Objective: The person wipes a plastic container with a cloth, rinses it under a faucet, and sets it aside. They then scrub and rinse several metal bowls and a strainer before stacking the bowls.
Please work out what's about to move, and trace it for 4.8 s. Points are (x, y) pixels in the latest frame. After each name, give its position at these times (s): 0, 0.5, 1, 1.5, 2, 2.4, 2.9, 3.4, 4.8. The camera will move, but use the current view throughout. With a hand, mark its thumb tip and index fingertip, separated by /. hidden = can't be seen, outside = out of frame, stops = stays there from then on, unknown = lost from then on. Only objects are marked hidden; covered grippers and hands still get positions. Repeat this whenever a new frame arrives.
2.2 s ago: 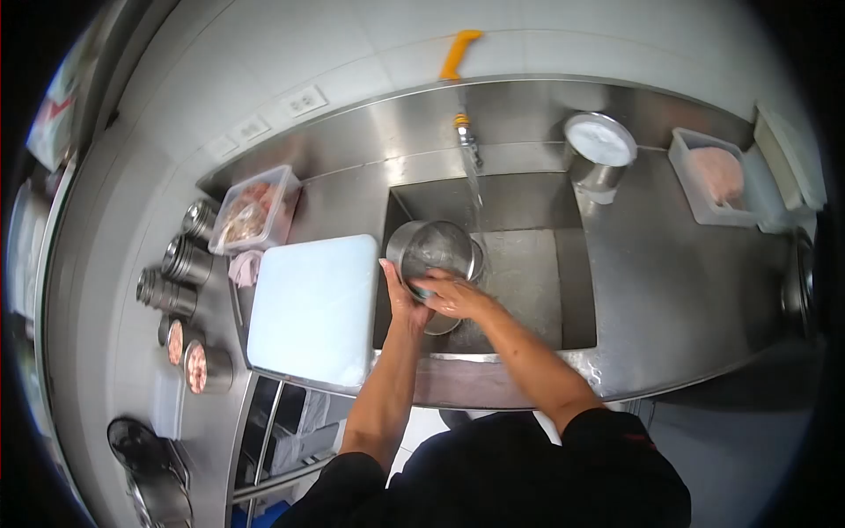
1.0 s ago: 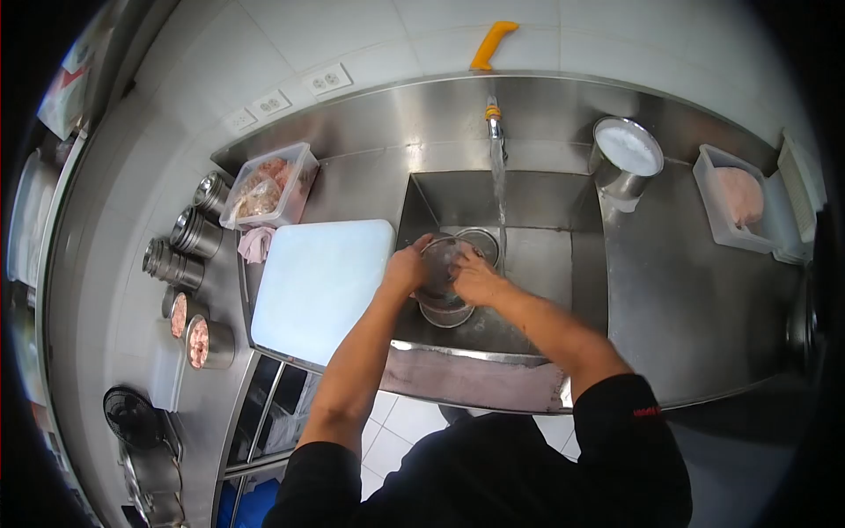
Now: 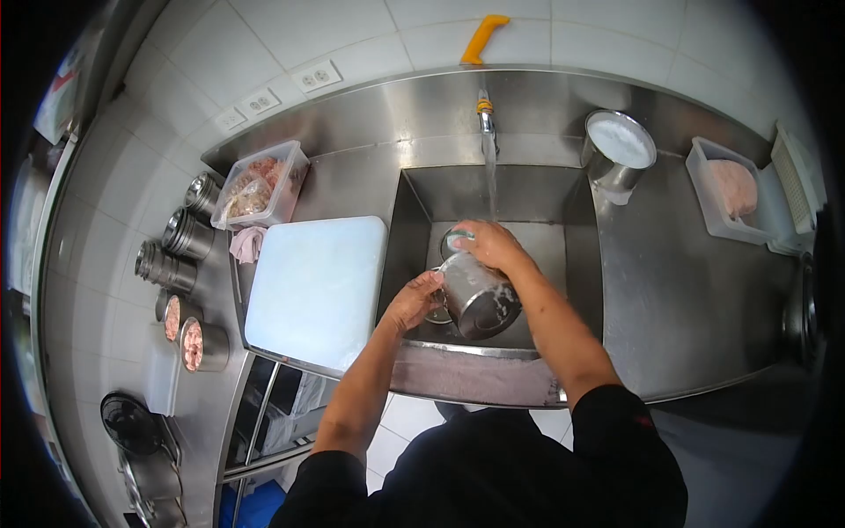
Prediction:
stainless steel pot: (478, 296) (444, 276) (441, 261) (472, 269) (509, 241) (499, 245) (482, 268) (497, 273) (498, 254)
green and white scouring sponge: (458, 240) (418, 231) (471, 231) (515, 232) (579, 141) (618, 144) stops
left hand: (438, 275)/(442, 282) (427, 249)/(433, 243) (392, 251)/(407, 245) (444, 244)/(450, 245) (500, 218)/(495, 215) (500, 223)/(496, 223) (472, 225)/(475, 233) (453, 226)/(459, 226) (480, 260)/(474, 232)
right hand: (458, 245)/(460, 230) (420, 241)/(422, 223) (470, 227)/(464, 229) (512, 230)/(520, 225) (579, 145)/(590, 132) (511, 228)/(508, 205) (483, 234)/(490, 241) (475, 260)/(482, 253) (481, 239)/(485, 237)

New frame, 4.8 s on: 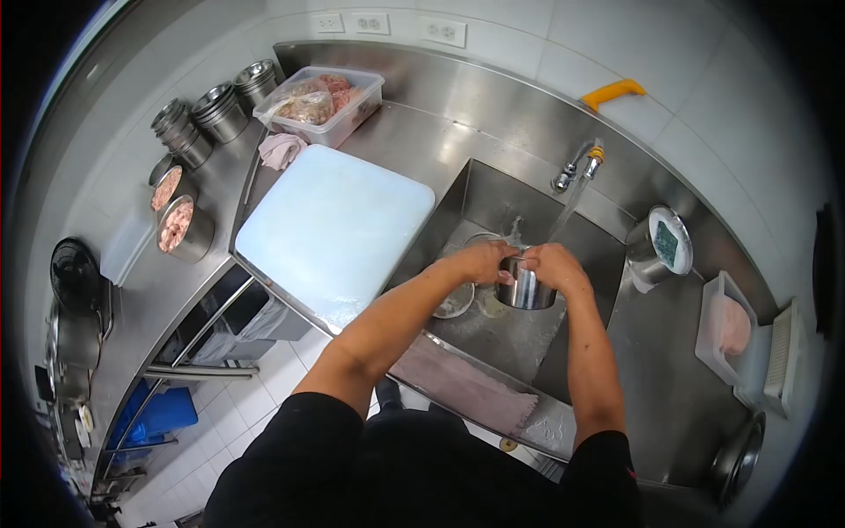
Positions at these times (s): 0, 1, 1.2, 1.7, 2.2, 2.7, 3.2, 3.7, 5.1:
stainless steel pot: (527, 281) (510, 251) (422, 153) (359, 158) stops
stainless steel pot: (453, 298) (453, 298) (453, 298) (449, 291) (514, 331) (534, 287) (505, 265) (519, 267) (513, 271)
green and white scouring sponge: (665, 243) (665, 243) (665, 243) (665, 243) (665, 243) (665, 243) (658, 232) (528, 274) (485, 295)
left hand: (513, 280)/(518, 252) (464, 225)/(480, 238) (401, 138)/(404, 160) (376, 194)/(370, 177) (459, 261)/(457, 255) (511, 287)/(509, 300) (481, 268)/(469, 243) (496, 267)/(491, 245) (508, 237)/(497, 221)
right hand: (526, 263)/(528, 262) (509, 297)/(508, 283) (469, 290)/(460, 270) (452, 326)/(455, 326) (500, 297)/(506, 299) (521, 302)/(523, 301) (648, 237)/(666, 223) (533, 289)/(527, 279) (487, 296)/(490, 289)

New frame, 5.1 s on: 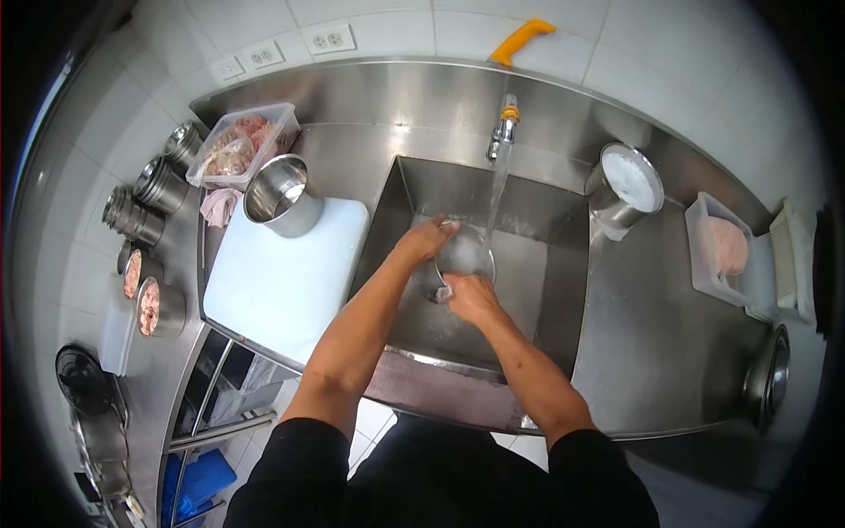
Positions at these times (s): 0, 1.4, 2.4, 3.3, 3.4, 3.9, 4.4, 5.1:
stainless steel pot: (463, 261) (469, 231) (467, 225) (464, 222) (472, 225) (468, 233) (467, 235) (450, 254)
green and white scouring sponge: (444, 293) (442, 260) (434, 251) (435, 254) (444, 241) (455, 250) (457, 251) (462, 253)
left hand: (451, 227)/(438, 212) (408, 230)/(453, 229) (413, 207)/(448, 215) (414, 205)/(453, 212) (422, 207)/(459, 215) (434, 227)/(428, 197) (434, 226)/(436, 198) (446, 223)/(467, 209)
right hand: (445, 295)/(447, 286) (436, 254)/(441, 235) (437, 269)/(435, 241) (440, 260)/(437, 241) (441, 247)/(440, 231) (453, 270)/(448, 239) (428, 266)/(429, 242) (460, 282)/(448, 267)

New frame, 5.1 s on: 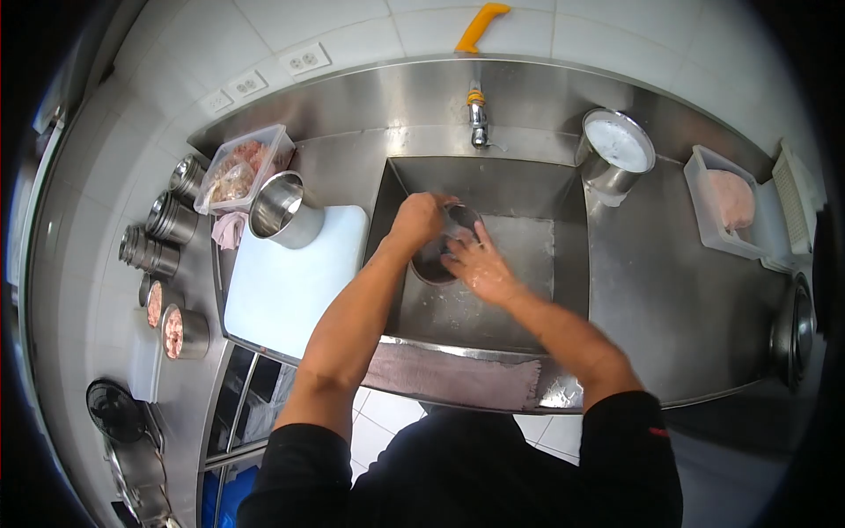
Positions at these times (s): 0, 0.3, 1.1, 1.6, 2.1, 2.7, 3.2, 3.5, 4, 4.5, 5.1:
stainless steel pot: (446, 243) (469, 246) (478, 283) (468, 272) (481, 280) (486, 283) (482, 273) (476, 276) (469, 275) (462, 303) (458, 299)
green and white scouring sponge: (457, 240) (467, 240) (494, 239) (474, 236) (501, 240) (479, 242) (512, 207) (485, 243) (481, 241) (474, 292) (479, 290)
left hand: (437, 213)/(456, 197) (448, 228)/(462, 206) (475, 254)/(473, 263) (471, 246)/(467, 245) (466, 244)/(470, 251) (474, 267)/(468, 277) (465, 260)/(466, 263) (462, 265)/(471, 252) (453, 263)/(457, 249) (451, 290)/(457, 280) (445, 290)/(446, 274)
right hand: (459, 268)/(446, 256) (434, 282)/(441, 261) (495, 248)/(507, 227) (478, 245)/(481, 221) (506, 221)/(500, 214) (464, 229)/(488, 238) (508, 185)/(518, 184) (485, 228)/(485, 221) (481, 250)/(482, 227) (483, 300)/(482, 290) (497, 287)/(501, 281)

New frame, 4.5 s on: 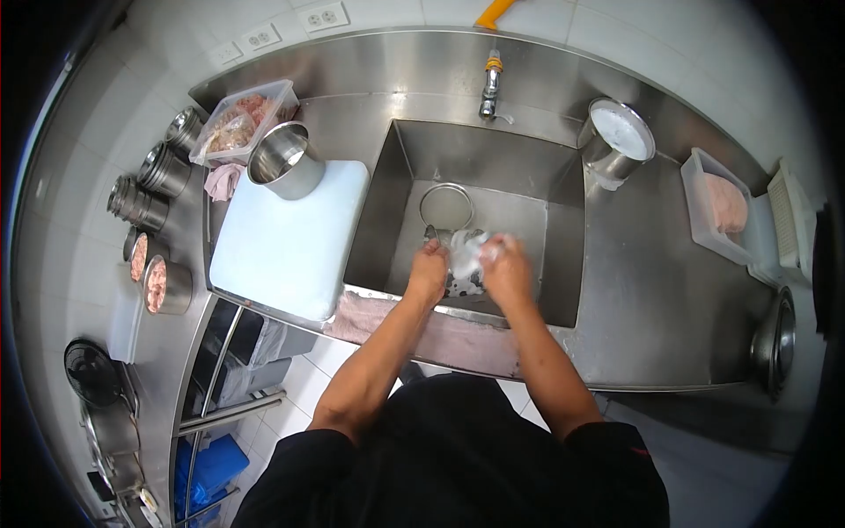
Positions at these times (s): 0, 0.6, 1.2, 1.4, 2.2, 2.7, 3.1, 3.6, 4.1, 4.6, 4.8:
stainless steel pot: (458, 264) (455, 258) (448, 237) (446, 235) (448, 249) (476, 271) (480, 271) (469, 267) (460, 264) stops
green and white scouring sponge: (471, 252) (476, 253) (462, 231) (456, 238) (460, 250) (491, 232) (476, 221) (477, 225) (458, 242) (491, 244) (480, 256)
left hand: (448, 249)/(455, 241) (443, 247)/(445, 234) (435, 225)/(439, 218) (440, 231)/(444, 223) (438, 246)/(441, 236) (463, 280)/(474, 271) (465, 290)/(474, 279) (459, 285)/(470, 270) (455, 277)/(462, 264) (448, 264)/(456, 262) (446, 266)/(453, 264)
right hand: (480, 261)/(480, 252) (494, 251)/(498, 246) (462, 241)/(463, 233) (463, 242)/(464, 234) (466, 261)/(464, 251) (494, 242)/(489, 238) (480, 224)/(480, 219) (478, 231)/(477, 234) (457, 245)/(458, 234) (489, 253)/(490, 248) (484, 266)/(483, 259)

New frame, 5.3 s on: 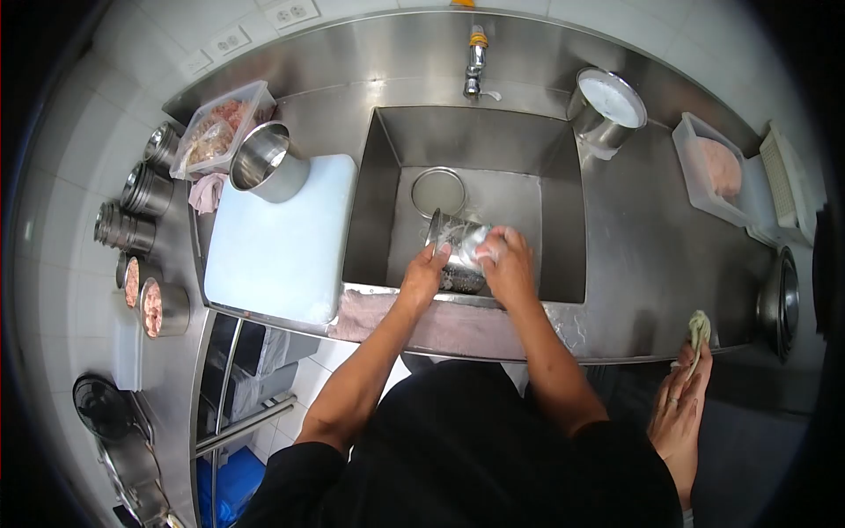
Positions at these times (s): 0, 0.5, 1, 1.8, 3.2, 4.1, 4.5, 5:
green and white scouring sponge: (482, 247) (482, 246) (483, 251) (490, 233) (474, 258) (500, 223) (462, 268) (476, 225)
right hand: (484, 256)/(482, 248) (491, 250)/(485, 236) (497, 262)/(485, 245) (497, 237)/(485, 222) (477, 274)/(472, 264) (504, 227)/(495, 219) (473, 282)/(459, 279) (479, 223)/(473, 217)

